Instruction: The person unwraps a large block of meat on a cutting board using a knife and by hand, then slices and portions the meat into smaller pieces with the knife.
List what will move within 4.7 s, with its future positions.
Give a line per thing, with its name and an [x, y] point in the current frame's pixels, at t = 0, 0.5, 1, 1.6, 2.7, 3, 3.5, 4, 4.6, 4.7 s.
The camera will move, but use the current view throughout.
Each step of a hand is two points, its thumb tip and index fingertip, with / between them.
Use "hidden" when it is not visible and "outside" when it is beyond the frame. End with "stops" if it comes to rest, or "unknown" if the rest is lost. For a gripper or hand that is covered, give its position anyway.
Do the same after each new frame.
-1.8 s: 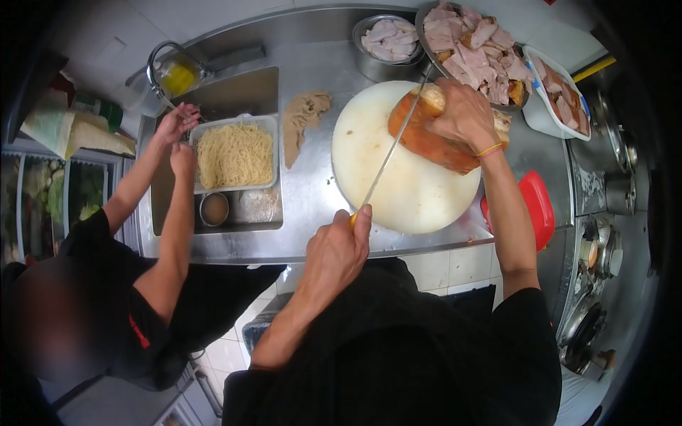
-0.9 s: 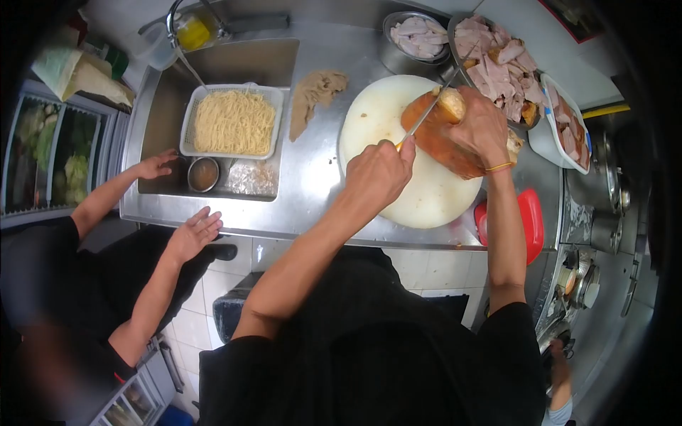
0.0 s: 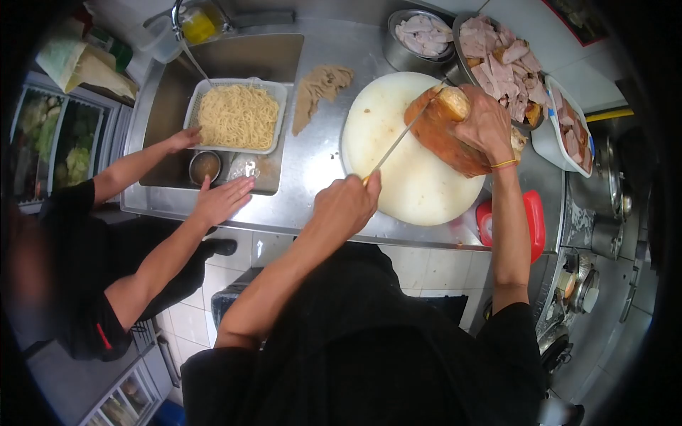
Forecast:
long knife with yellow handle: [396, 144] [376, 167] [375, 166] [364, 185] [373, 204] [377, 201] [361, 182] [386, 135] [395, 127] [395, 127]
large block of orange-skinned pork: [452, 136] [450, 137] [445, 136] [460, 139] [442, 162] stops
long end slice of pork: hidden hidden hidden [357, 130] [352, 105] [381, 58] [487, 79] [488, 166] [328, 191] [296, 191]
left hand: [376, 181]/[355, 198] [361, 193]/[340, 215] [371, 197]/[350, 206] [346, 228]/[333, 236] [378, 228]/[356, 240] [381, 227]/[358, 238] [359, 225]/[339, 237] [384, 171]/[368, 168] [189, 312]/[199, 319] [198, 316]/[208, 323]
right hand: [455, 121]/[461, 93] [452, 120]/[461, 97] [456, 119]/[463, 90] [475, 114]/[469, 109] [378, 106]/[378, 110] [377, 86]/[377, 92] [461, 106]/[451, 99] [470, 180]/[462, 178] [322, 205]/[318, 196] [299, 202]/[299, 194]

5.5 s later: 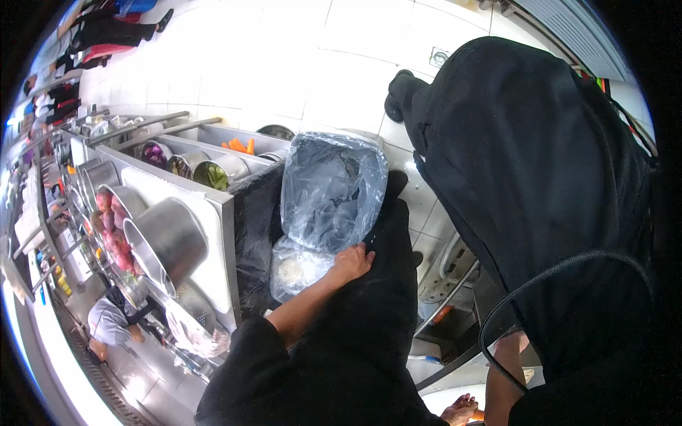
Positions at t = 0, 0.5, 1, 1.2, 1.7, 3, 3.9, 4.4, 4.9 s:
long end slice of pork: hidden hidden hidden hidden hidden [480, 419] outside outside outside
left hand: [373, 252]/[360, 249] [372, 252]/[360, 250] [372, 250]/[359, 248] [373, 249]/[360, 248] [371, 249]/[359, 247] [371, 243]/[358, 245] [378, 309]/[362, 297] [441, 355]/[436, 339] [457, 396]/[460, 381]
right hand: [486, 392]/[485, 389] [472, 394]/[476, 393] [468, 398]/[474, 396] [473, 395]/[475, 394] [479, 398]/[477, 395] [477, 406]/[477, 401] outside outside outside

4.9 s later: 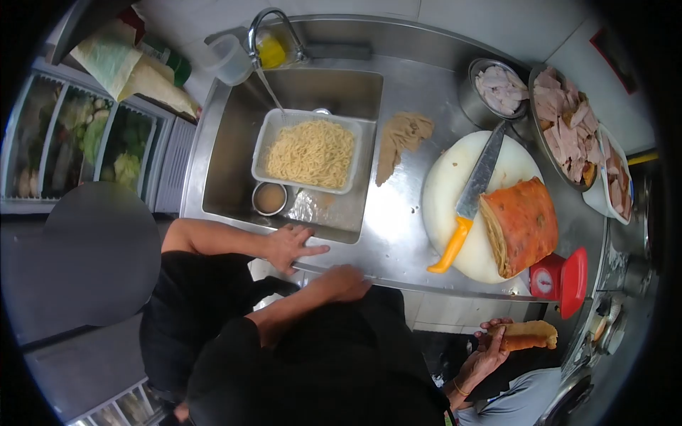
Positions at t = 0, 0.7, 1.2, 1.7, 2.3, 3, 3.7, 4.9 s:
long end slice of pork: [527, 335] [531, 338] [535, 340] [535, 339] [534, 341] [533, 346] [533, 347] [584, 307]
left hand: [369, 285]/[354, 284] [380, 251]/[367, 250] [385, 246]/[372, 246] [383, 247]/[370, 247] [382, 247]/[369, 247] [385, 248]/[373, 248] [388, 247]/[375, 247] [394, 240]/[381, 241]
right hand: [502, 327]/[504, 317] [506, 327]/[508, 317] [508, 328]/[511, 320] [508, 328]/[510, 318] [508, 329]/[509, 321] [507, 333]/[508, 325] [506, 334]/[508, 327] [557, 295]/[557, 287]

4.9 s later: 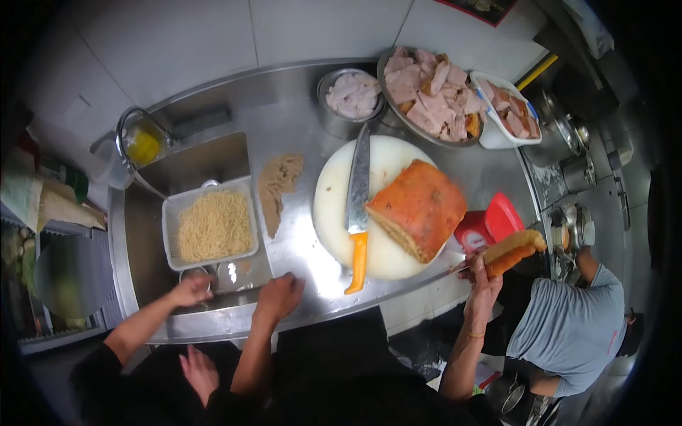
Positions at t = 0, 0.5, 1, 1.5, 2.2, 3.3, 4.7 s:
long knife with yellow handle: [358, 208] [358, 208] [361, 215] [351, 244] [341, 258] [406, 258] [396, 245]
large block of orange-skinned pork: [418, 210] [418, 210] [418, 210] [419, 208] [394, 215] [396, 214] [398, 219]
long end slice of pork: [511, 252] [471, 77] hidden hidden [459, 81] stops
left hand: [301, 281]/[292, 286] [345, 293]/[336, 298] [378, 264]/[362, 259] [360, 304]/[349, 294] [349, 329]/[339, 336] [402, 306]/[386, 320] [396, 302]/[387, 319]
right hand: [480, 254]/[478, 247] [484, 94]/[483, 87] [467, 122]/[470, 103] [427, 188]/[437, 165] [423, 180]/[423, 173] [452, 169]/[431, 173] [437, 174]/[422, 179]

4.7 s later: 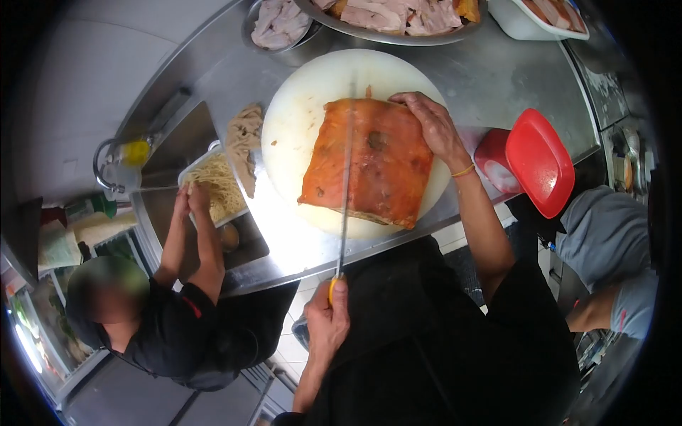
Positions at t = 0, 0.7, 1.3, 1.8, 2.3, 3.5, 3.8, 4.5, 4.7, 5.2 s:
long knife with yellow handle: [345, 208] [283, 240] [310, 266] [313, 231] [333, 217] [328, 213] [327, 214] [294, 226] [283, 239] [314, 242]
large block of orange-skinned pork: [368, 162] [368, 162] [353, 175] [327, 173] stops
left hand: [339, 281]/[341, 293] [303, 302]/[319, 311] [322, 320]/[339, 333] [327, 301]/[338, 304] [348, 279]/[350, 294] [344, 282]/[345, 296] [342, 283]/[345, 295] [316, 292]/[334, 299] [309, 302]/[331, 306] [335, 303]/[351, 306]
right hand: [409, 95]/[394, 103] [397, 119]/[396, 101] [388, 211]/[402, 138] [408, 180]/[408, 152] [408, 163]/[399, 152] [394, 153]/[384, 150] [398, 152]/[386, 150] [363, 213]/[334, 176] [369, 212]/[333, 174] [368, 221]/[336, 179]

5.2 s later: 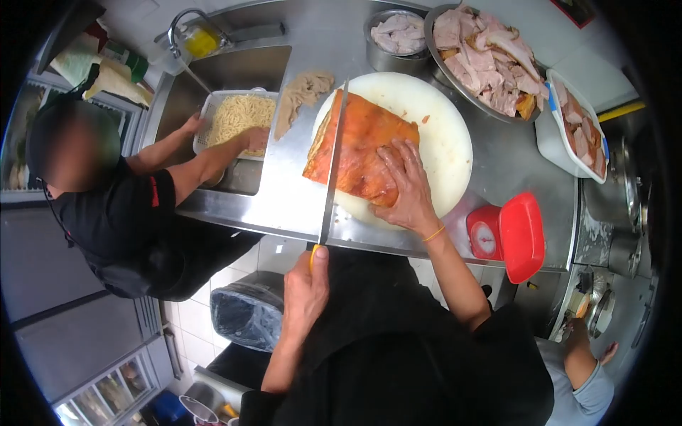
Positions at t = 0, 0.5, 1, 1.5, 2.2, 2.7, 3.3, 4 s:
long knife with yellow handle: [331, 186] [298, 195] [297, 201] [298, 189] [277, 200] [295, 191] [274, 189] [356, 166]
large block of orange-skinned pork: [362, 148] [361, 152] [357, 159] [361, 149] [355, 148] [363, 155] [414, 163] [391, 145]
left hand: [318, 248]/[321, 267] [299, 254]/[313, 272] [303, 261]/[314, 278] [295, 250]/[302, 271] [270, 257]/[277, 275] [282, 250]/[287, 270] [262, 244]/[274, 266] [314, 225]/[305, 247]
right hand: [376, 202]/[381, 150] [355, 124]/[347, 106] [330, 119]/[328, 122] [361, 94]/[355, 87] [411, 208]/[390, 156] [329, 143]/[327, 122] [439, 115]/[443, 119] [409, 160]/[441, 144]

